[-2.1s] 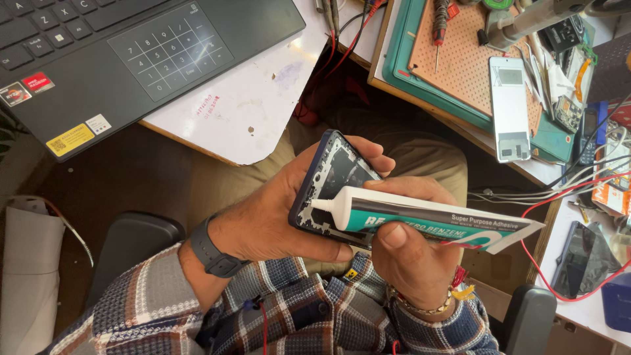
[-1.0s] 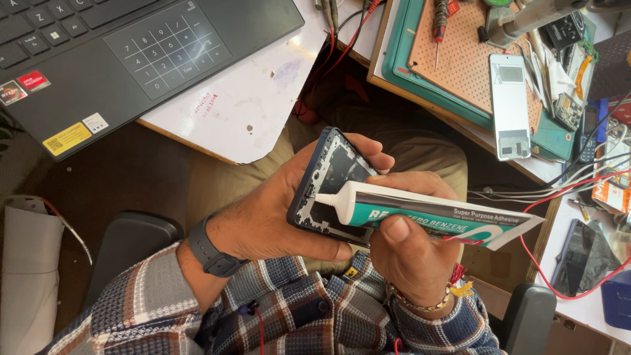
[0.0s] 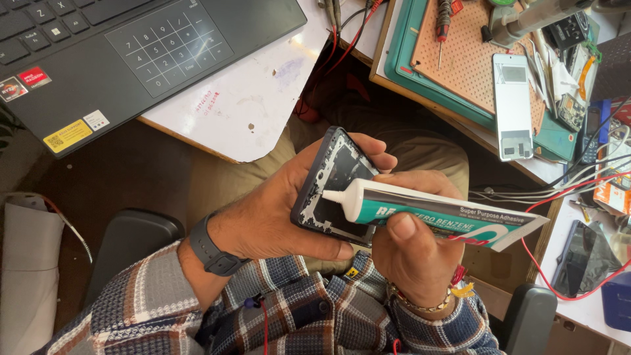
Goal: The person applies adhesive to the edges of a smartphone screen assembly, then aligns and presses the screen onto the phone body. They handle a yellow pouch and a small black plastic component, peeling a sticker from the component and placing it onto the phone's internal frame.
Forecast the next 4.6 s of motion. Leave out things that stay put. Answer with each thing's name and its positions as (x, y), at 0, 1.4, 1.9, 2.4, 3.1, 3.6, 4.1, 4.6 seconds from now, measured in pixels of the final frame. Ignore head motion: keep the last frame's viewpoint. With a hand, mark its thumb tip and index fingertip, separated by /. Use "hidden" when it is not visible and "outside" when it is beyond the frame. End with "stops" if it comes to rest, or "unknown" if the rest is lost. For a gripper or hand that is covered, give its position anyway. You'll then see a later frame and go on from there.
open black phone frame: (338, 181) (421, 216) (447, 161) (433, 177) (425, 146) (418, 148) stops
teal and white adhesive tube: (436, 214) (452, 161) (492, 109) (469, 129) (469, 129) (463, 113) stops
small black tube cap: (485, 34) (485, 34) (545, 65) (590, 88) (555, 144) (534, 179) stops
left hand: (347, 255)/(368, 152) (421, 235)/(437, 170) (470, 187)/(452, 127) (445, 197)/(441, 142) (442, 156)/(437, 113) (429, 154)/(430, 117) (427, 153)/(428, 116) (430, 161)/(428, 117)
right hand: (405, 213)/(393, 188) (461, 175)/(426, 142) (493, 131)/(467, 104) (533, 99)/(538, 83) (498, 123)/(511, 109) (485, 192)/(481, 180) (488, 187)/(480, 176) (490, 187)/(479, 176)

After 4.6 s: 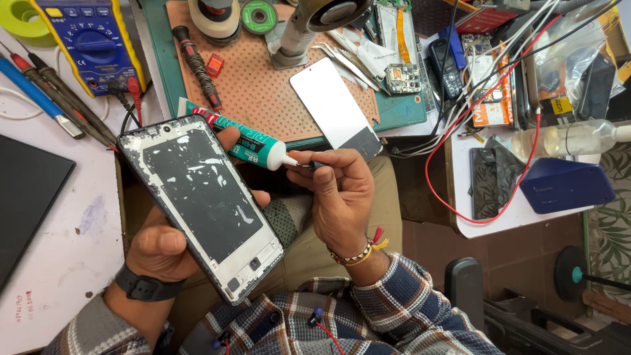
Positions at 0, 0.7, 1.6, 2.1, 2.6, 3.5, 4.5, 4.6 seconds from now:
open black phone frame: (200, 207) (202, 202) (212, 208) (228, 229) (200, 192) (217, 195) (238, 226) (247, 225)
teal and white adhesive tube: (235, 134) (236, 133) (242, 141) (280, 159) (470, 73) (431, 88) stops
small black tube cap: (314, 166) (313, 163) (298, 171) (409, 132) (487, 104) hidden hidden hidden
replacement screen with white back and printed film: (335, 110) (335, 110) (335, 110) (335, 110) (335, 110) (340, 126) (424, 297) (419, 285)
left hand: (181, 236)/(229, 141) (187, 230)/(232, 140) (203, 244)/(233, 146) (212, 273)/(258, 170) (195, 234)/(226, 128) (232, 236)/(225, 135) (248, 277)/(241, 154) (258, 273)/(248, 158)
right hand: (324, 170)/(319, 158) (320, 167)/(321, 157) (285, 199)/(310, 137) (297, 202)/(302, 164) (476, 78)/(494, 74) (364, 140)/(357, 136) (503, 271)/(412, 263) (487, 256)/(414, 250)

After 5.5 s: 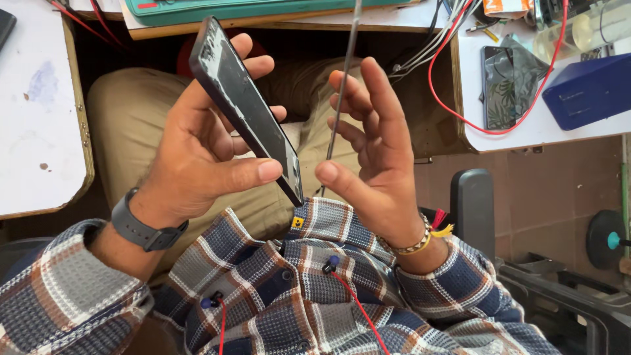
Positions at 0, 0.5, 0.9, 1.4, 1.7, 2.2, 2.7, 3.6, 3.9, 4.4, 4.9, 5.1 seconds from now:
open black phone frame: (248, 110) (246, 108) (238, 103) (236, 104) (245, 107) (249, 130) (246, 142) (252, 152) (251, 153) (246, 155) (255, 162) (255, 163)
replacement screen with white back and printed film: (342, 94) (330, 83) (325, 86) (317, 91) (296, 95) (220, 132) (206, 150) (206, 161) (205, 164) (201, 165) (198, 171) (208, 170)
left hand: (272, 171)/(243, 44) (275, 173)/(236, 44) (274, 170)/(233, 42) (271, 171)/(228, 41) (270, 181)/(234, 49) (275, 216)/(249, 54) (272, 229)/(260, 66) (272, 240)/(258, 71) (274, 239)/(257, 71) (273, 239)/(256, 68) (281, 237)/(257, 67) (276, 234)/(262, 82)
right hand: (322, 169)/(374, 76) (303, 173)/(364, 80) (302, 179)/(362, 81) (297, 179)/(352, 83) (299, 191)/(317, 100) (289, 228)/(279, 142) (291, 232)/(276, 150) (292, 236)/(277, 158) (291, 238)/(273, 162) (288, 230)/(273, 166) (287, 222)/(262, 187) (280, 218)/(255, 186)

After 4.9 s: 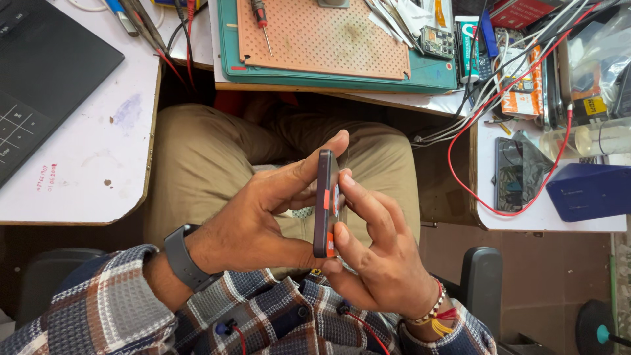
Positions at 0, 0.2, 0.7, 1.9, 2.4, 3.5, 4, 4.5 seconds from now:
open black phone frame: (322, 203) (318, 204) (316, 216) (285, 183) (273, 194) (259, 176) (257, 159) (333, 106)
replacement screen with white back and printed film: (333, 203) (329, 204) (326, 214) (287, 181) (282, 188) (264, 170) (262, 147) hidden
left hand: (334, 268)/(344, 135) (326, 265)/(336, 144) (345, 252)/(366, 155) (283, 191)/(243, 112) (284, 196)/(256, 115) (260, 172)/(230, 125) (282, 194)/(219, 122) (288, 146)/(268, 104)
right hand: (327, 258)/(332, 223) (321, 254)/(329, 222) (314, 238)/(319, 222) (379, 184)/(379, 160) (363, 202)/(358, 192) (310, 216)/(315, 186) (319, 201)/(321, 181) (342, 145)/(339, 138)

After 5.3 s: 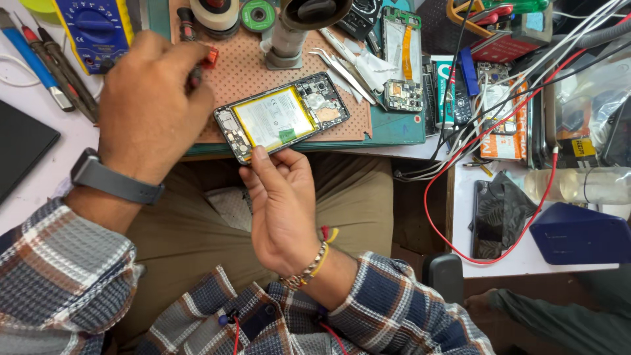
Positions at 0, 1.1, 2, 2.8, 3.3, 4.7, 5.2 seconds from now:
open black phone frame: (281, 116) (266, 132) stops
yellow Meetoo pouch: hidden (618, 233) (249, 223) (239, 245) (234, 247) (243, 245) (247, 242)
grey phone back panel: hidden hidden hidden (282, 233) (305, 229) (313, 218) (324, 211)
red and black screwdriver: (190, 54) hidden (176, 98) stops
left hand: (201, 87)/(200, 53) (254, 218)/(263, 202) (304, 269)/(240, 172) (253, 257)/(248, 201) (252, 272)/(241, 198) (262, 279)/(243, 191) (265, 278)/(251, 193)
right hand: (265, 152)/(272, 149) outside/(622, 250) (276, 288)/(282, 237) (276, 266)/(276, 251) (309, 235)/(306, 239) (335, 209)/(330, 173) (383, 192)/(375, 160)

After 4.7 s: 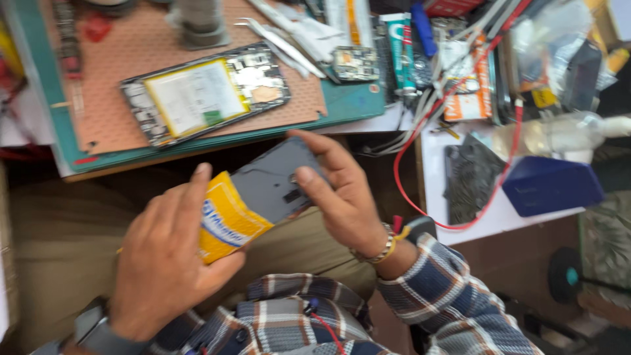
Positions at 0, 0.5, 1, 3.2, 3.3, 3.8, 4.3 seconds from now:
yellow Meetoo pouch: (212, 225) (214, 221) (213, 222) (172, 263) (174, 269) (225, 245) (246, 232)
grey phone back panel: (271, 182) (293, 171) (315, 163) (455, 173) (446, 176) (471, 161) (471, 161)
left hand: (240, 256)/(199, 167) (243, 254)/(207, 167) (244, 244)/(208, 172) (157, 246)/(151, 234) (155, 243)/(153, 230) (231, 244)/(206, 200) (252, 227)/(228, 188)
right hand: (304, 171)/(294, 134) (353, 146)/(342, 112) (392, 132)/(383, 102) (462, 156)/(479, 140) (449, 156)/(472, 138) (354, 226)/(354, 207) (281, 243)/(272, 216)

